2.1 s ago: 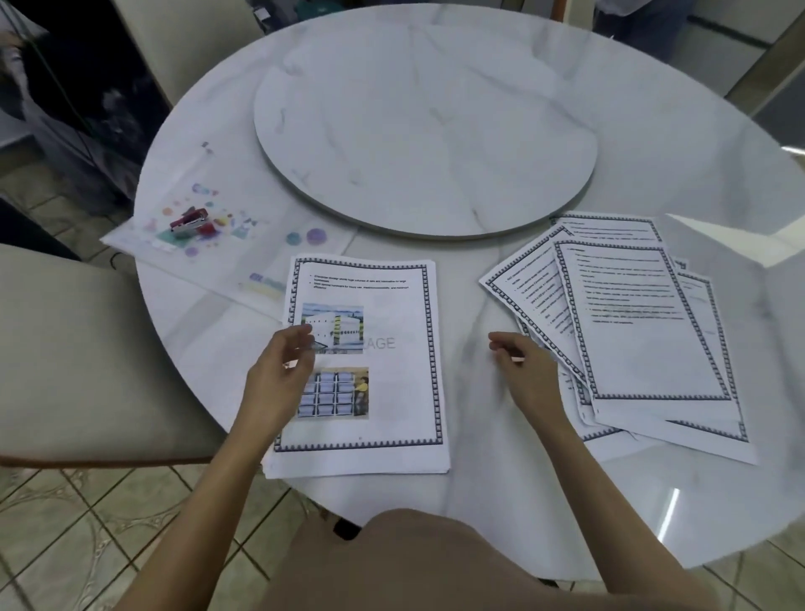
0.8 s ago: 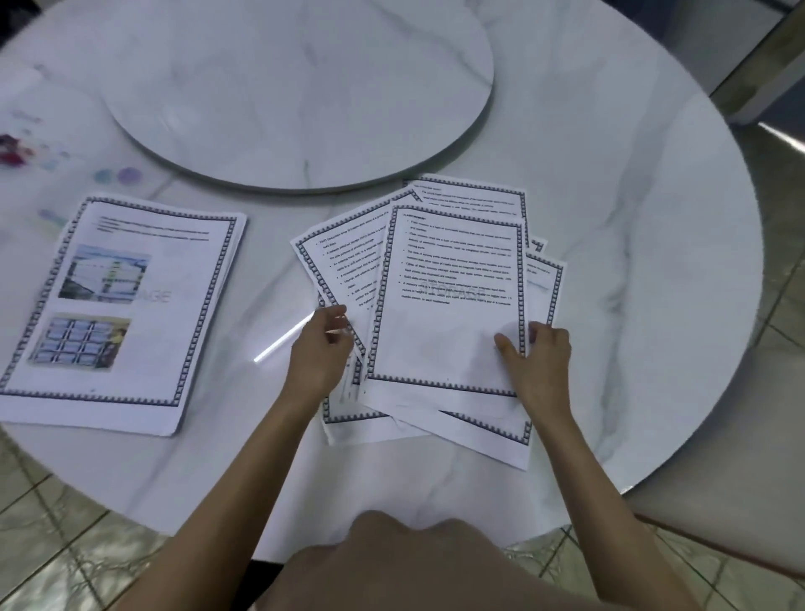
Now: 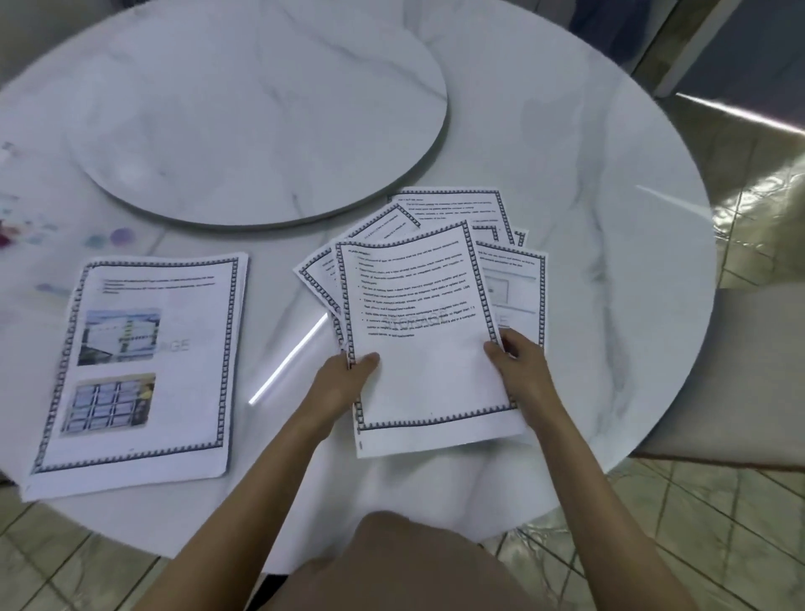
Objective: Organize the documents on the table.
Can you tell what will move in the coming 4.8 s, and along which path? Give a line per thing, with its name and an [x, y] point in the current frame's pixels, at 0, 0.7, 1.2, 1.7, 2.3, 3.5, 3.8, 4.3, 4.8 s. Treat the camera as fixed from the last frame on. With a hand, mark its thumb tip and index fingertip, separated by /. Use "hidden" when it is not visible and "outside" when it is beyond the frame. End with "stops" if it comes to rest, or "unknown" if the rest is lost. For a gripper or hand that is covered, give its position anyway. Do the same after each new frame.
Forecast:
bordered sheet half filled with text: [421, 331] [312, 345] [322, 342] [349, 341] [331, 340] [303, 342] [292, 333] [270, 344] [278, 346]
sheet with hard disk picture: [513, 292] [513, 292] [477, 325] [475, 327] [557, 304] [591, 307] stops
bordered sheet with bullet points: [327, 271] [327, 271] [327, 271] [327, 271] [327, 271] [327, 271] [413, 299] [407, 313] [462, 291]
left hand: [375, 350]/[381, 352] [250, 363]/[247, 376] [257, 363]/[264, 370] [288, 372]/[297, 368] [276, 378]/[278, 400] [249, 380]/[259, 385] [230, 365]/[237, 363] [202, 369]/[219, 372] [210, 371]/[219, 364]
right hand: [488, 345]/[479, 336] [498, 358]/[497, 350] [491, 367]/[544, 354] [534, 355]/[543, 343] [634, 303]/[633, 299] [521, 292]/[527, 270] [455, 304]/[483, 259] [485, 295]/[487, 290] [548, 304]/[553, 296]

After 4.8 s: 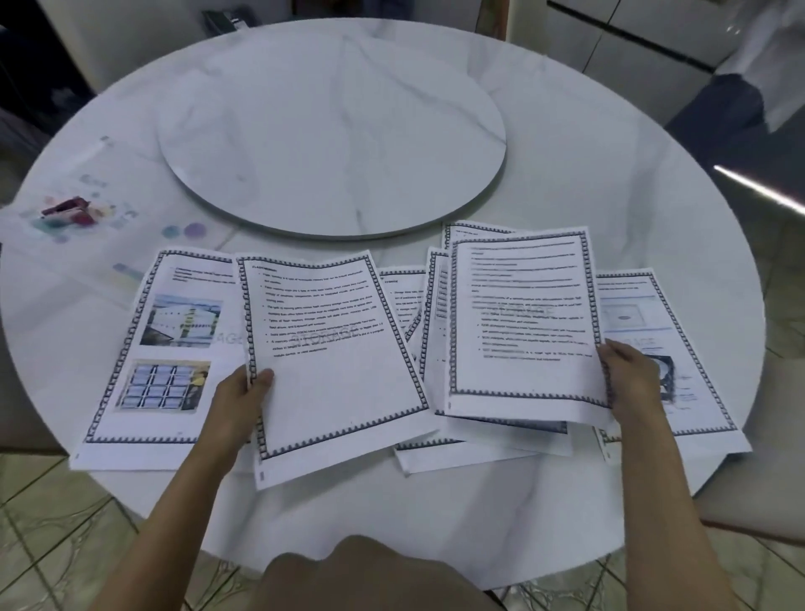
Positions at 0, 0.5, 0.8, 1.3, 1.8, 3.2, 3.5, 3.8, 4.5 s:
bordered sheet half filled with text: [327, 353] [323, 362] [273, 329] [257, 321] hidden hidden hidden hidden hidden
bordered sheet with bullet points: [525, 321] [448, 332] [366, 346] [355, 350] [344, 367] [377, 363] [369, 351] [364, 349] [357, 354]
bordered sheet with printed table: [503, 428] [503, 428] [503, 428] [503, 428] [503, 428] [484, 344] [493, 334] [520, 323] [609, 332]
left hand: [267, 367]/[273, 361] [279, 366]/[285, 358] [288, 370]/[291, 363] [289, 375]/[290, 366] [281, 378]/[282, 362] [319, 372]/[311, 354] [306, 362]/[302, 346] [301, 359]/[295, 342] [298, 364]/[288, 350]
right hand: [599, 346]/[602, 340] [520, 347]/[519, 339] [442, 363]/[437, 354] [438, 357]/[429, 351] [490, 368]/[495, 350] [528, 375]/[543, 359] [568, 335]/[563, 334] [595, 325]/[594, 321] [688, 338]/[686, 335]

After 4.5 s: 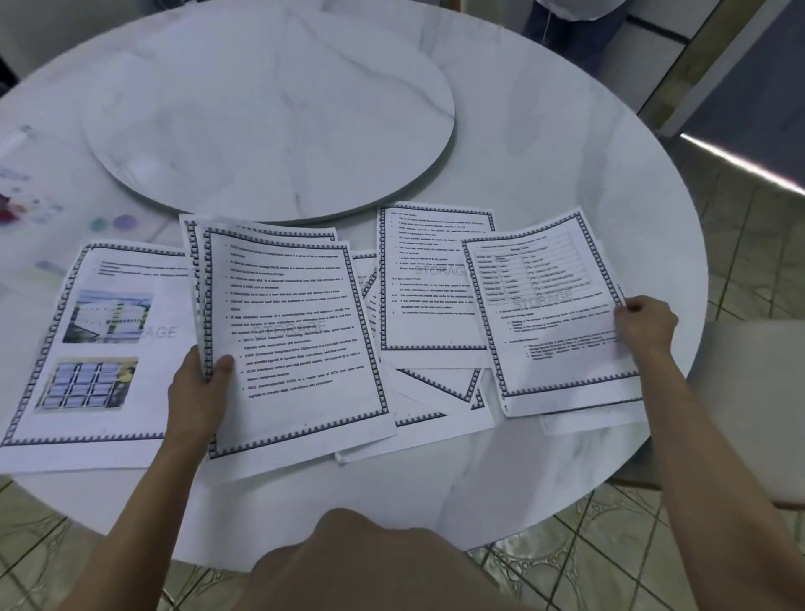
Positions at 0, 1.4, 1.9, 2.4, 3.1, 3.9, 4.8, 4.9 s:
bordered sheet with bullet points: [289, 340] [241, 344] [244, 348] [227, 356] [203, 271] [202, 260] hidden hidden
bordered sheet with numbered list: [430, 280] [409, 338] [410, 336] [354, 333] [271, 379] [234, 375] [219, 376] [220, 376]
bordered sheet with dense paragraphs: [434, 384] [434, 384] [434, 384] [434, 384] [434, 384] [366, 339] [394, 329] [394, 330]
left hand: [225, 354]/[217, 341] [170, 362]/[169, 352] [176, 369]/[176, 357] [184, 372]/[185, 356] [201, 371]/[192, 355] [158, 362]/[160, 348] [143, 372]/[141, 361] [141, 373]/[139, 362]
right hand: [624, 307]/[624, 305] [391, 389]/[378, 380] [457, 366]/[479, 343] [428, 346]/[424, 327] [356, 343]/[341, 327] [396, 352]/[418, 317] [430, 356]/[482, 331] [431, 355]/[481, 328]

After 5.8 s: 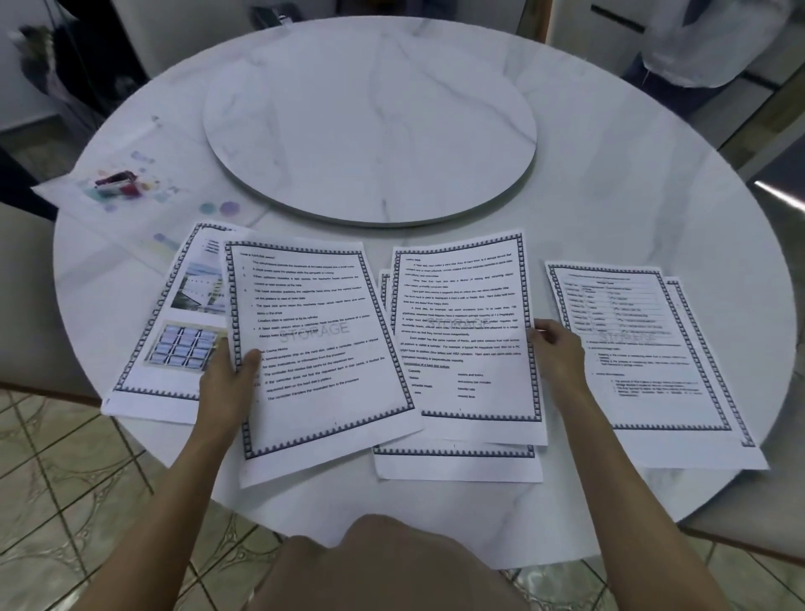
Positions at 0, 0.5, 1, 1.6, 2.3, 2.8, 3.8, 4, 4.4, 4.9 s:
bordered sheet with printed table: [631, 350] [631, 350] [631, 350] [631, 350] [631, 350] [631, 350] [631, 350] [631, 350] [631, 350] [602, 345]
bordered sheet with numbered list: [317, 345] [301, 330] [287, 318] [300, 311] [334, 318] [347, 332] [341, 330] [338, 331] [358, 333] [375, 336]
bordered sheet with dense paragraphs: [465, 333] [468, 316] [441, 279] [433, 270] stops
left hand: [254, 348]/[247, 330] [234, 338]/[231, 319] [223, 323]/[224, 308] [238, 308]/[237, 294] [274, 320]/[271, 303] [286, 334]/[279, 317] [280, 332]/[274, 318] [276, 336]/[272, 323] [298, 335]/[294, 323] [318, 333]/[312, 322]
right hand: [533, 328]/[530, 321] [534, 311]/[531, 305] [499, 276]/[495, 269] [505, 278]/[508, 269] [508, 366]/[534, 350] [564, 353]/[570, 338] [579, 365]/[577, 344] [607, 374]/[608, 355] [619, 372]/[616, 346] [632, 378]/[671, 368]

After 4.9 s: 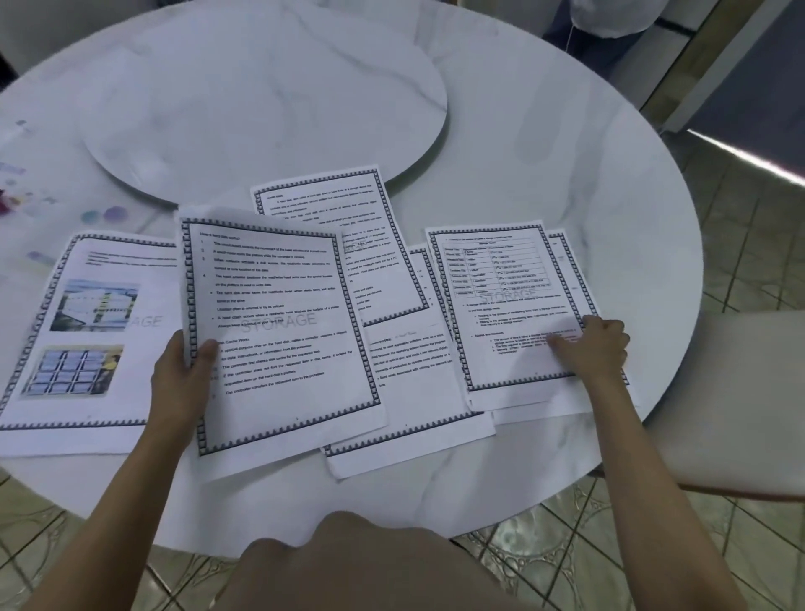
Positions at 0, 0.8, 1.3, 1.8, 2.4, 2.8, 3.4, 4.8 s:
sheet with hard disk picture: [576, 290] [576, 290] [576, 290] [576, 290] [576, 290] [576, 290] [548, 312] [520, 306]
bordered sheet with printed table: [509, 309] [509, 296] [460, 279] [382, 287] [388, 280] stops
bordered sheet with numbered list: [279, 331] [236, 329] [218, 335] [223, 333] [270, 323] [302, 320] [316, 318] [276, 309]
left hand: [209, 337]/[206, 326] [169, 341]/[165, 334] [143, 351]/[143, 337] [147, 344]/[151, 331] [202, 331]/[204, 321] [240, 326]/[237, 310] [261, 328]/[247, 309] [209, 321]/[211, 312]
right hand: [548, 337]/[586, 322] [595, 315]/[588, 306] [539, 300]/[534, 292] [440, 287]/[440, 274] [527, 315]/[539, 300] [559, 323]/[579, 306] [568, 326]/[607, 314] [609, 296]/[613, 293]

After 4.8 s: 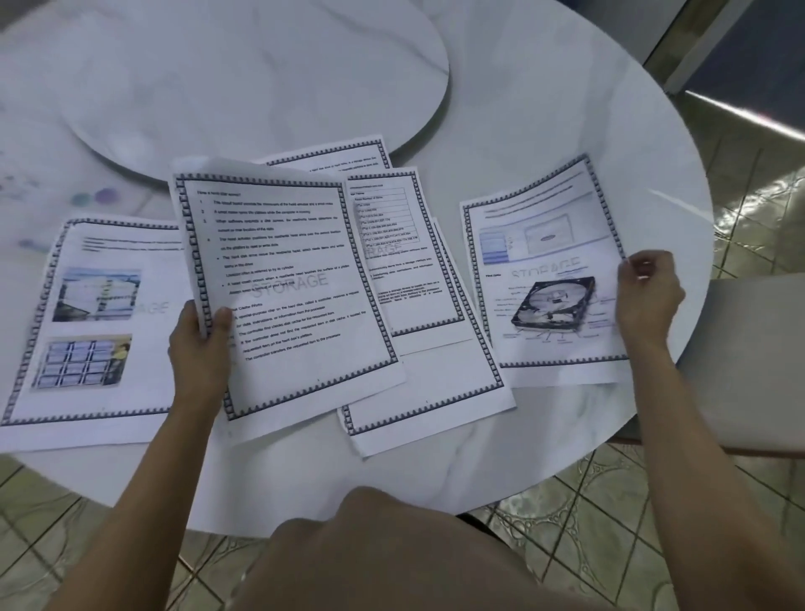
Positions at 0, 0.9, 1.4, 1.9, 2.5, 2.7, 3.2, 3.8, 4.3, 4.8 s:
sheet with hard disk picture: [547, 277] [451, 250] [316, 306] [261, 322] [254, 327] [253, 323] [256, 330] [251, 342] [266, 339] [267, 317]
bordered sheet with printed table: [400, 254] [400, 254] [400, 254] [400, 254] [400, 254] [400, 254] [390, 260] [440, 247] [473, 253] [473, 253]
bordered sheet with numbered list: [289, 290] [237, 314] [187, 330] [155, 292] hidden hidden hidden hidden hidden hidden
bordered sheet with dense paragraphs: [333, 157] [333, 157] [333, 157] [333, 157] [333, 157] [333, 157] [333, 157] [333, 157] [333, 157] [377, 243]
left hand: [222, 305]/[222, 295] [163, 326]/[166, 313] [172, 331]/[173, 317] [167, 327]/[179, 318] [163, 337]/[173, 327] [157, 334]/[160, 323] [160, 352]/[171, 346] [163, 375]/[170, 366] [179, 370]/[195, 366] [176, 340]/[197, 338]
right hand: [629, 264]/[631, 261] [521, 240]/[528, 234] [389, 285]/[396, 281] [341, 290]/[348, 287] [351, 296]/[356, 286] [419, 287]/[436, 274] [439, 278]/[456, 259] [518, 244]/[513, 243] [531, 227]/[532, 219] [433, 174]/[436, 164]

